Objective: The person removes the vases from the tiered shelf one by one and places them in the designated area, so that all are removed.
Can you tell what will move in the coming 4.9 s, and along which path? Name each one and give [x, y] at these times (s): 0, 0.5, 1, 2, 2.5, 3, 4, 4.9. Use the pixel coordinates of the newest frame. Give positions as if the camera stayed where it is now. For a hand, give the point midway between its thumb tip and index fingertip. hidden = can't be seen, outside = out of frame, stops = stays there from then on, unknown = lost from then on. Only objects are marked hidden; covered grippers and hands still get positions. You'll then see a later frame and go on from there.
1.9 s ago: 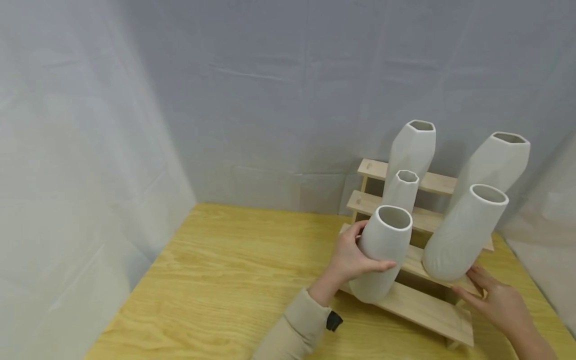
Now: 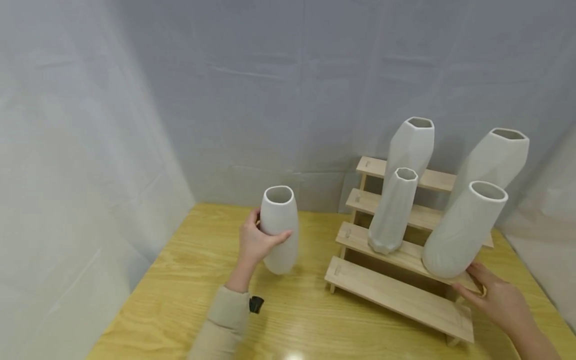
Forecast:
white rounded ceramic vase: [280, 230] [258, 226] [235, 222] [199, 211] [192, 211] stops
left hand: [273, 219] [251, 216] [228, 213] [192, 200] [185, 200] [187, 200] [181, 203] [181, 201]

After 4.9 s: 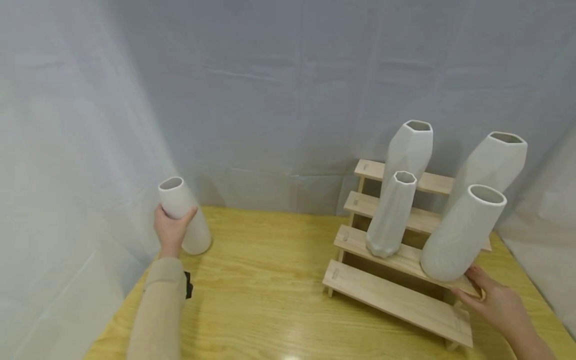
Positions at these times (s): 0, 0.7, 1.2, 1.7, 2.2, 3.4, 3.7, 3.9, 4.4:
left hand: [177, 204] [167, 205] [165, 211] [168, 214] [175, 217] [191, 216] [198, 215] [202, 215] [215, 216]

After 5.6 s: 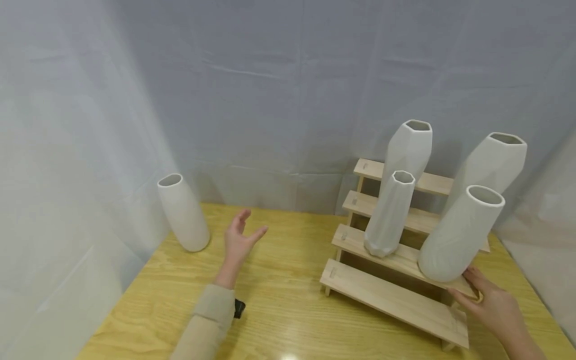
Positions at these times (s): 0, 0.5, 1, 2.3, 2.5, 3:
left hand: [251, 218] [276, 216] [303, 213] [355, 214] [362, 214] [375, 215]

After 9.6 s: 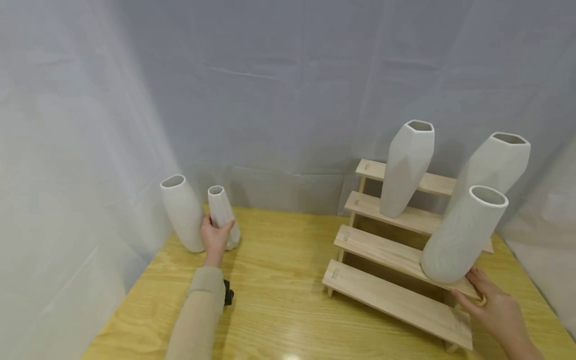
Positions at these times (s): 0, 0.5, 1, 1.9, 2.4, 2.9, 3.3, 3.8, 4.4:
left hand: [219, 215] [218, 216] [218, 215] [213, 212] [213, 216] [236, 215] [260, 212] [295, 214] [332, 218]

